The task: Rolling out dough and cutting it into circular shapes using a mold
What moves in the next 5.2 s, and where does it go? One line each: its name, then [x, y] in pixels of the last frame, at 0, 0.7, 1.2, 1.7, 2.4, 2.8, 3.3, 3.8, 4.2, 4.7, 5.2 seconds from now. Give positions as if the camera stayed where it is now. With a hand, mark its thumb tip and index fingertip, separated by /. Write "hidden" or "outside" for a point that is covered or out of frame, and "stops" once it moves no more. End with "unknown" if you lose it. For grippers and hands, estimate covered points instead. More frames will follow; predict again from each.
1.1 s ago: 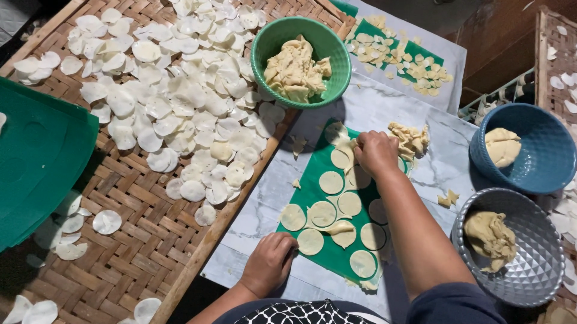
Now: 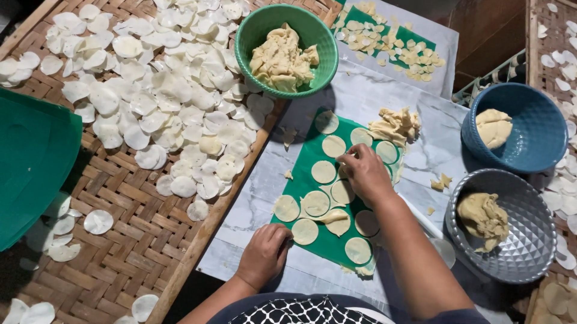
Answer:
bunch of dough trimmings: [343, 171] [339, 195] [321, 220] [342, 205] [337, 216] [371, 227] [331, 208] [376, 264] [386, 270] [385, 245] [391, 226]
right hand: [348, 170]/[339, 162] [346, 190]/[345, 191] [321, 223]/[323, 216] [349, 203]/[349, 193] [345, 217]/[345, 210] [377, 227]/[378, 216] [331, 210]/[336, 203] [374, 270]/[379, 259] [385, 277]/[392, 267] [387, 249]/[391, 235] [389, 234]/[399, 221]

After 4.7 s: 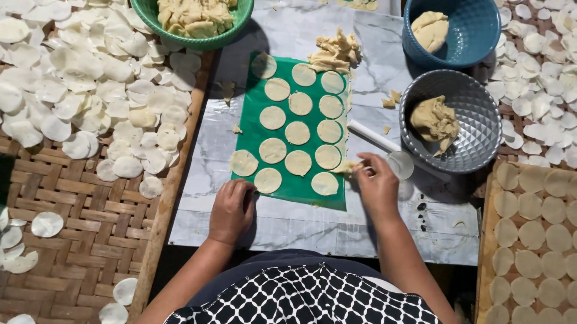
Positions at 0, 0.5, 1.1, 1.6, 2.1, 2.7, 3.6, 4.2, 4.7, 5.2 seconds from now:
bunch of dough trimmings: [350, 167] [353, 149] [357, 126] [348, 113] [344, 111] [348, 79] hidden hidden hidden hidden
left hand: [254, 196]/[255, 190] [255, 197]/[254, 189] [254, 195]/[253, 189] [251, 197]/[249, 189] [252, 196]/[250, 189] [252, 196]/[250, 188] [248, 189]/[246, 177] [253, 192]/[251, 180] [247, 191]/[246, 178] [245, 191]/[244, 178]
right hand: [352, 172]/[354, 157] [353, 157]/[358, 142] [358, 131]/[362, 118] [355, 120]/[353, 109] [348, 114]/[349, 107] [349, 85]/[350, 76] [337, 95]/[325, 90] [243, 105]/[240, 102] [238, 81]/[241, 80] [343, 44]/[355, 30]

